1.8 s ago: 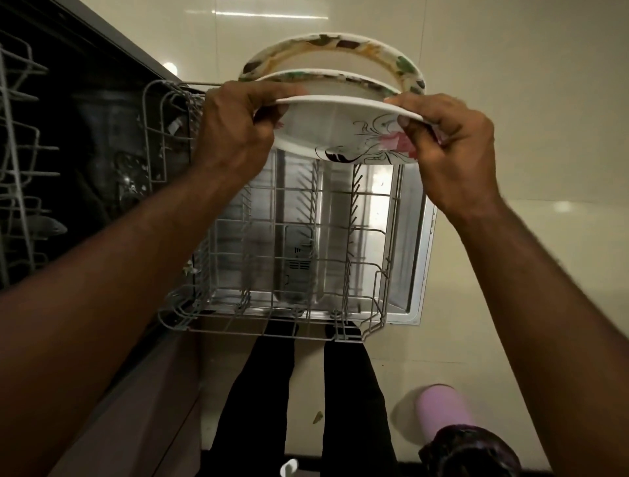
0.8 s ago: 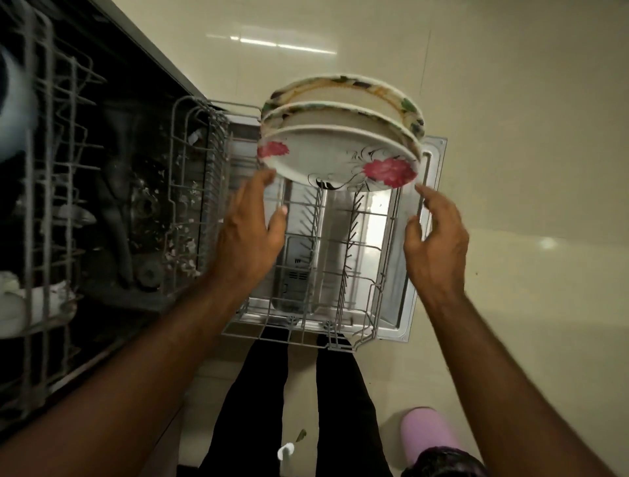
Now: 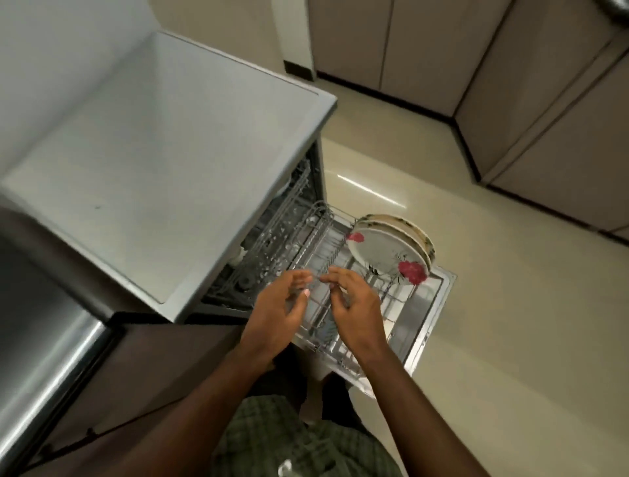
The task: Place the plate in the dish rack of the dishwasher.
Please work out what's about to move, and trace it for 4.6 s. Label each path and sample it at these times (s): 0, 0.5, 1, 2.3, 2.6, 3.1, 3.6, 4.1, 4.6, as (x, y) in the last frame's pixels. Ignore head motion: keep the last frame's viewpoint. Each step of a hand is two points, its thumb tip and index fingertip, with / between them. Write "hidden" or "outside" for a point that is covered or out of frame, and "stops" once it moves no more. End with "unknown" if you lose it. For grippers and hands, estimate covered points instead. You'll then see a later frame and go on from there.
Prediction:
left hand: (305, 292)/(308, 273) (146, 344)/(142, 326) outside outside outside outside unknown
right hand: (335, 289)/(322, 279) (173, 321)/(150, 316) outside outside outside outside outside outside outside

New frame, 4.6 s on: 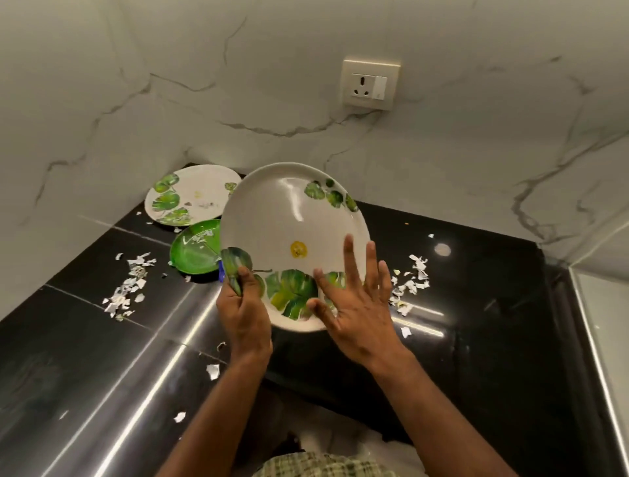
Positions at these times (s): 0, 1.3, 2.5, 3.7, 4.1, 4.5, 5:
white plate with green leaves: (295, 246) (515, 396) outside outside outside outside outside
left hand: (242, 267)/(253, 263) (499, 347)/(510, 345) outside outside outside outside outside
right hand: (309, 302)/(318, 263) (614, 378)/outside outside outside outside outside outside

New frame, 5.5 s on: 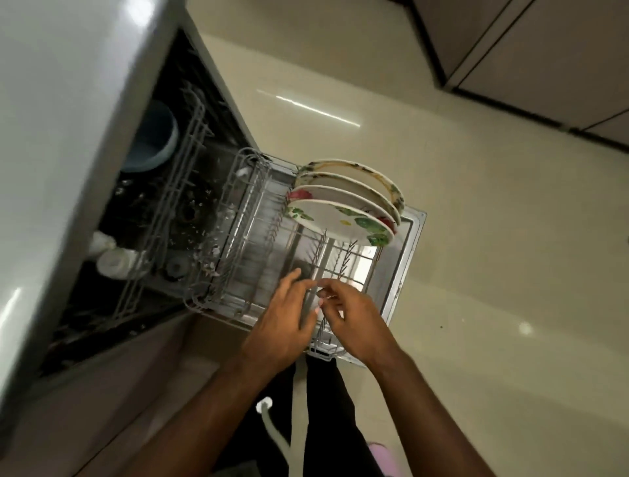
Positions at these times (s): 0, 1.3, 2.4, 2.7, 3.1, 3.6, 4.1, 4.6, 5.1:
left hand: (316, 307)/(315, 280) outside outside outside outside outside unknown
right hand: (323, 299)/(314, 283) outside outside outside outside outside outside outside outside

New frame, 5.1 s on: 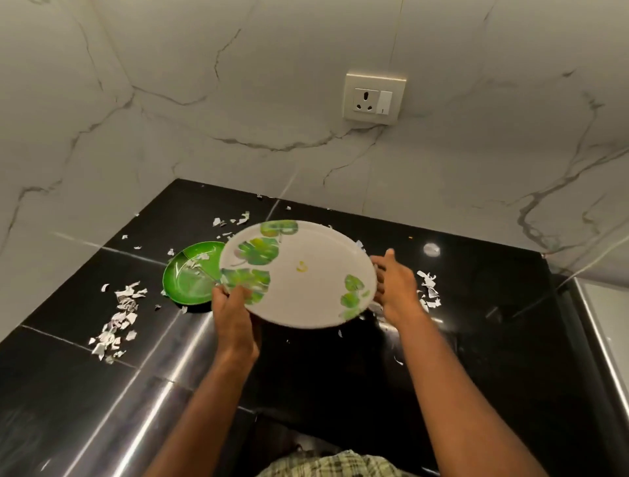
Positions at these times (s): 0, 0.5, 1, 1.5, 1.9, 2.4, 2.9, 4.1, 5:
white plate with green leaves: (298, 273) (364, 284) (405, 300) (537, 471) outside outside outside outside outside
left hand: (250, 291)/(242, 280) (321, 307)/(306, 301) (351, 300)/(356, 306) (533, 386)/(526, 390) outside outside outside outside outside
right hand: (385, 254)/(366, 264) (446, 289)/(460, 257) (511, 302)/(515, 282) (625, 394)/(628, 382) outside outside outside outside outside

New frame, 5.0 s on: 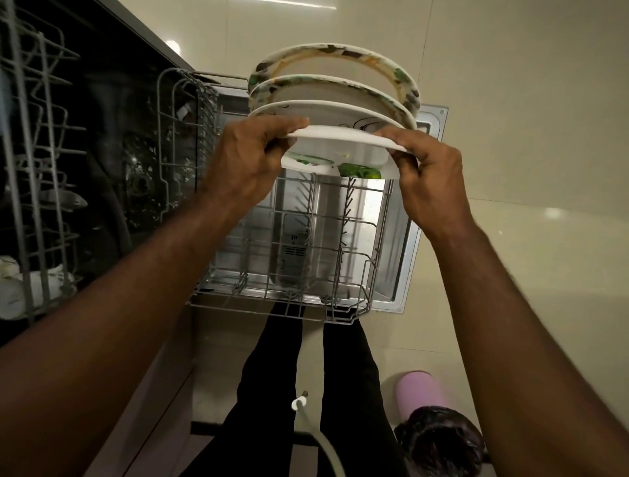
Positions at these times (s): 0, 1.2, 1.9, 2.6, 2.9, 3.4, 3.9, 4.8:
white plate with green leaves: (344, 152) (324, 165) stops
left hand: (293, 138)/(305, 118) (284, 259)/(287, 244) outside outside outside outside outside outside
right hand: (392, 147)/(378, 130) (329, 245)/(316, 242) outside outside outside outside outside outside

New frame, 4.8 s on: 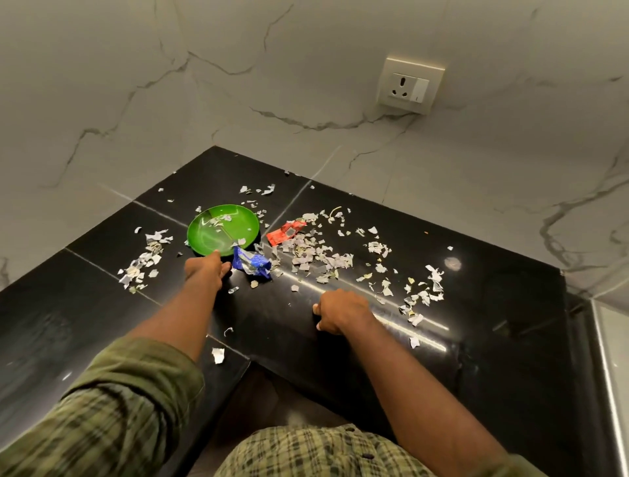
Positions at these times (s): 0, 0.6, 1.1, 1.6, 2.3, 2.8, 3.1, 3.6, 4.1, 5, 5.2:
small green plate: (223, 230) (221, 220) (217, 182) (336, 254) outside outside outside outside outside outside outside
left hand: (220, 253)/(216, 259) (217, 240)/(205, 237) (208, 217)/(195, 188) (311, 242)/(319, 246) (537, 473)/outside outside outside outside outside outside outside
right hand: (318, 314)/(325, 307) (316, 316)/(323, 311) (316, 331)/(315, 303) (409, 276)/(394, 281) outside/(567, 474) outside outside outside outside outside outside

